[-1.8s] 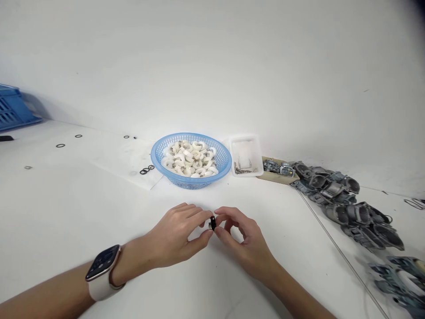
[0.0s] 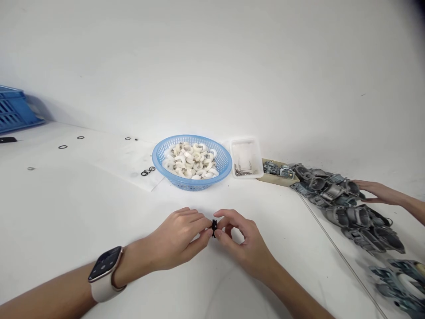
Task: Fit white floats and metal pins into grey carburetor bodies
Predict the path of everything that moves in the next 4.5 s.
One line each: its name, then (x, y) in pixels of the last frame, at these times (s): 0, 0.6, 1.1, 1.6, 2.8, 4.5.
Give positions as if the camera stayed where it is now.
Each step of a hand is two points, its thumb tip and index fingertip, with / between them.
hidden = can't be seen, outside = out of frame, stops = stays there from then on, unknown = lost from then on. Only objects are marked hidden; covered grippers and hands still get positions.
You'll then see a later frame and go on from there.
grey carburetor body: hidden hidden hidden hidden (52, 141) (66, 143)
left hand: (208, 231)/(205, 240) (211, 230)/(209, 236) (214, 231)/(204, 238) (213, 232)/(206, 237) (100, 152)/(95, 145) (81, 149)/(73, 141)

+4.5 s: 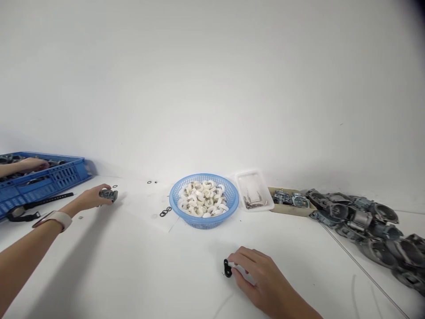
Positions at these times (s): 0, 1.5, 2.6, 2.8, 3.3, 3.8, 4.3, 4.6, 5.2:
grey carburetor body: (108, 194) (232, 282) (224, 278) (222, 278) (212, 286) stops
white plastic float: hidden hidden hidden hidden hidden (200, 191) (208, 198) (222, 228) (225, 267)
left hand: (116, 197)/(111, 191) (218, 285)/(235, 294) (217, 305)/(222, 253) (221, 315)/(226, 254) outside/(230, 257) outside/(230, 258) outside/(232, 261) outside/(232, 262) (222, 313)/(226, 266)
right hand: (238, 268)/(229, 268) (233, 305)/(226, 245) (229, 301)/(223, 246) (230, 295)/(227, 242) (218, 205)/(217, 199) (195, 194)/(197, 189) (208, 193)/(206, 186) (221, 218)/(216, 207) (228, 267)/(212, 254)

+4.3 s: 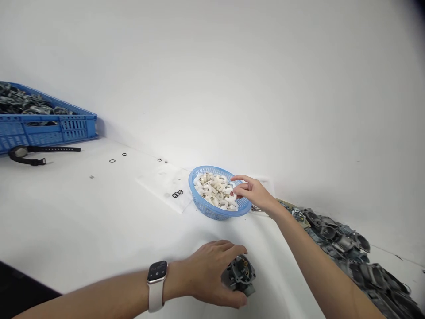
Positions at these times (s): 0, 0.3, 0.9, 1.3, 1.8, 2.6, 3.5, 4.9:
white plastic float: (231, 194) (251, 225) (251, 258) (248, 257) (247, 264) (240, 265) stops
left hand: (245, 310)/(250, 254) (243, 309)/(250, 255) (239, 294)/(245, 257) (236, 288)/(239, 260) (236, 283)/(239, 257) (238, 289)/(249, 244) (243, 279)/(239, 263) (240, 277)/(239, 262)
right hand: (234, 190)/(230, 182) (252, 217)/(244, 205) (254, 259)/(238, 245) (257, 259)/(240, 242) (252, 262)/(231, 246) (260, 243)/(245, 229) (250, 205)/(251, 201) (264, 219)/(259, 221)

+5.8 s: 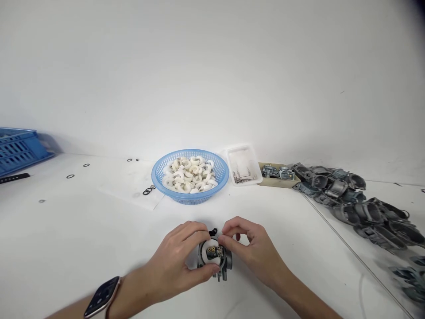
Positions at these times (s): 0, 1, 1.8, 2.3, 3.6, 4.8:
left hand: (213, 260)/(213, 243) (213, 258)/(215, 243) (215, 257)/(214, 243) (213, 258)/(213, 243) (213, 259)/(211, 237) (205, 272)/(206, 240)
right hand: (221, 235)/(224, 236) (218, 232)/(222, 237) (222, 233)/(220, 240) (232, 255)/(219, 239) (228, 272)/(213, 243) unknown

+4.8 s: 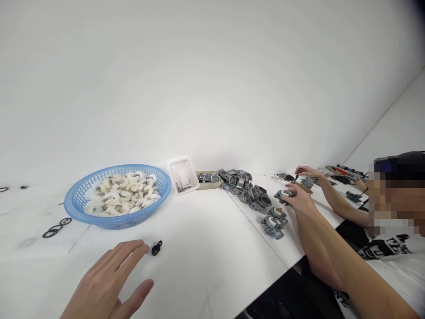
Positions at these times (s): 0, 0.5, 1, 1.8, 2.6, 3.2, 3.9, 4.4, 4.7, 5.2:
small black plastic part with metal ring: (156, 248) (156, 248) (156, 248) (158, 251) (153, 255) stops
left hand: (150, 280)/(150, 251) (149, 275)/(150, 247) (152, 263)/(151, 250) (146, 261)/(147, 253) (148, 261)/(148, 255) (149, 262)/(143, 264) (148, 263)/(151, 252) (149, 261)/(145, 260) (149, 262)/(151, 251) (149, 262)/(151, 252)

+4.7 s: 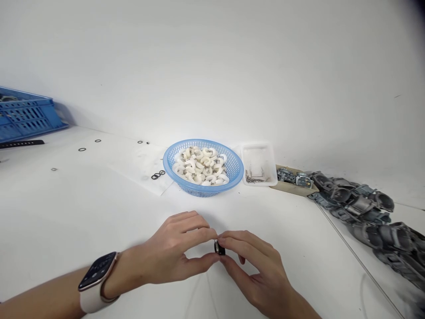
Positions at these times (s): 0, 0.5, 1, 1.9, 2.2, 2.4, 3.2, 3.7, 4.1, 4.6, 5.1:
left hand: (217, 252)/(220, 241) (216, 251)/(221, 243) (210, 246)/(216, 247) (209, 245)/(212, 248) (209, 245)/(214, 247) (208, 246)/(214, 247) (206, 244)/(214, 249) (205, 243)/(214, 249) (207, 246)/(215, 249) (207, 244)/(212, 249) (207, 241)/(211, 249)
right hand: (227, 253)/(218, 246) (225, 253)/(218, 241) (222, 254)/(218, 245) (220, 250)/(216, 245) (221, 248)/(215, 244) (220, 250)/(215, 244) (220, 251)/(215, 245) (220, 257)/(214, 246) stops

